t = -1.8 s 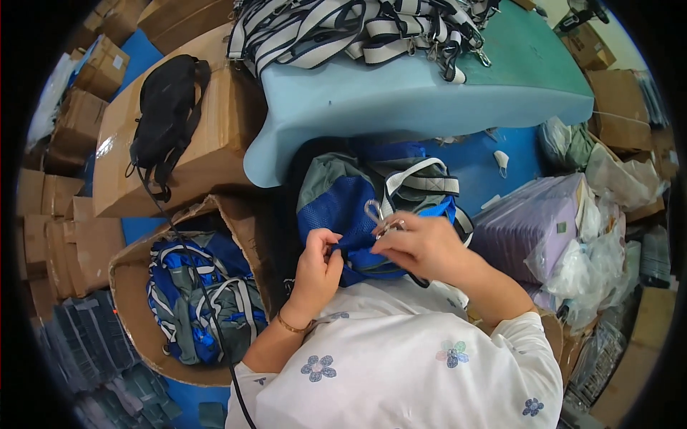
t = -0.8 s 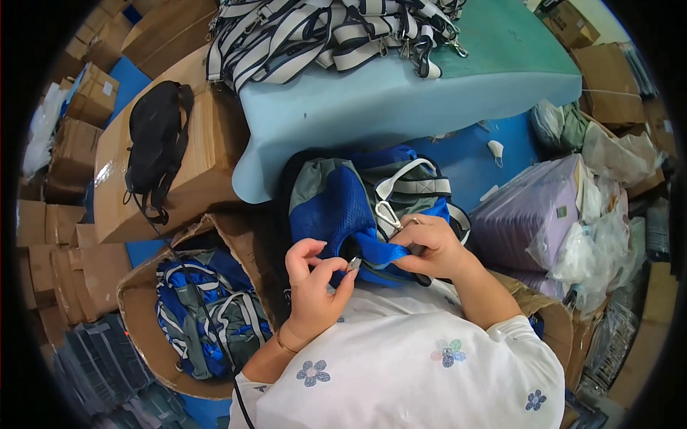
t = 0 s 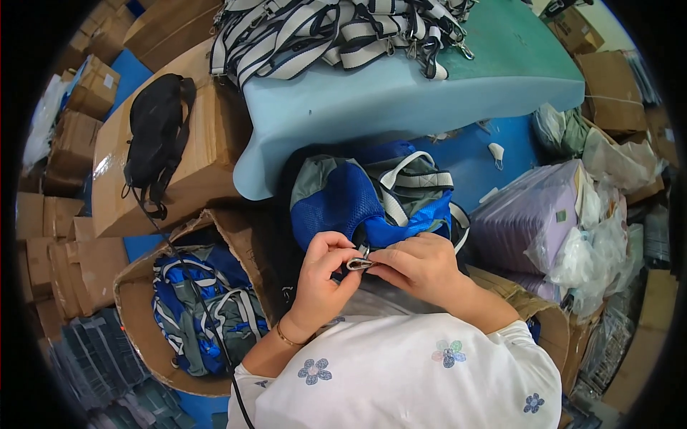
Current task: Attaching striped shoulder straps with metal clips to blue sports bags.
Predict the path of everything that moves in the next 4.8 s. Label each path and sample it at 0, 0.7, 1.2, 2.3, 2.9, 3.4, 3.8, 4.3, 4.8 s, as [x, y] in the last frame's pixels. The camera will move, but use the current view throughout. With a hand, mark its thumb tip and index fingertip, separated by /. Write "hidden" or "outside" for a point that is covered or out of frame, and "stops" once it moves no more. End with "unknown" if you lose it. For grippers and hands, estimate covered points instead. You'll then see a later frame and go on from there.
blue and gray sports bag: [369, 209] [378, 211] [379, 214] [379, 212] [383, 197] [367, 203] [363, 202] [355, 221] [346, 221]
striped shoulder strap with metal clips: [365, 264] [384, 281] [386, 287] [387, 280] [375, 248] [335, 271] [337, 279] [342, 267] [337, 261]
left hand: [359, 269]/[359, 255] [370, 283]/[371, 278] [371, 284]/[374, 279] [378, 280]/[386, 265] [335, 264]/[347, 259] [304, 278]/[313, 263] [337, 250]/[342, 236] [247, 247]/[252, 220] [264, 248]/[272, 228]
right hand: [377, 269]/[379, 258] [388, 290]/[395, 278] [388, 295]/[396, 281] [391, 290]/[397, 285] [402, 235]/[406, 229] [357, 257]/[361, 249] [370, 259]/[370, 251] [396, 221]/[398, 207] [375, 220]/[376, 206]

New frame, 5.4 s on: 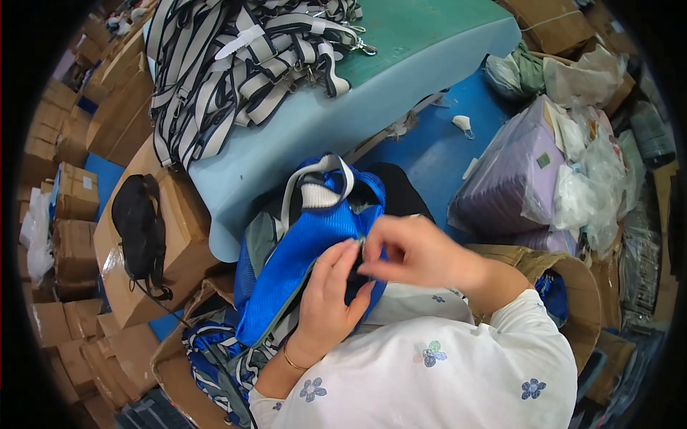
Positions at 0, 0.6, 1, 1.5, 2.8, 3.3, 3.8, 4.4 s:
blue and gray sports bag: [301, 249] [300, 259] [324, 241] [328, 230] [342, 240] [342, 236] [349, 238] [351, 233]
left hand: [365, 285]/[357, 248] [341, 292]/[345, 278] [231, 323]/[234, 315] [214, 295]/[227, 291] [333, 317]/[319, 281] [346, 328]/[332, 298] [361, 311]/[356, 287] [366, 308]/[376, 281]
right hand: [368, 275]/[377, 261] [356, 276]/[357, 257] [404, 196]/[412, 184] [406, 187]/[408, 164] [383, 308]/[372, 282] [353, 306]/[349, 293] [400, 303]/[393, 301] [414, 278]/[416, 272]

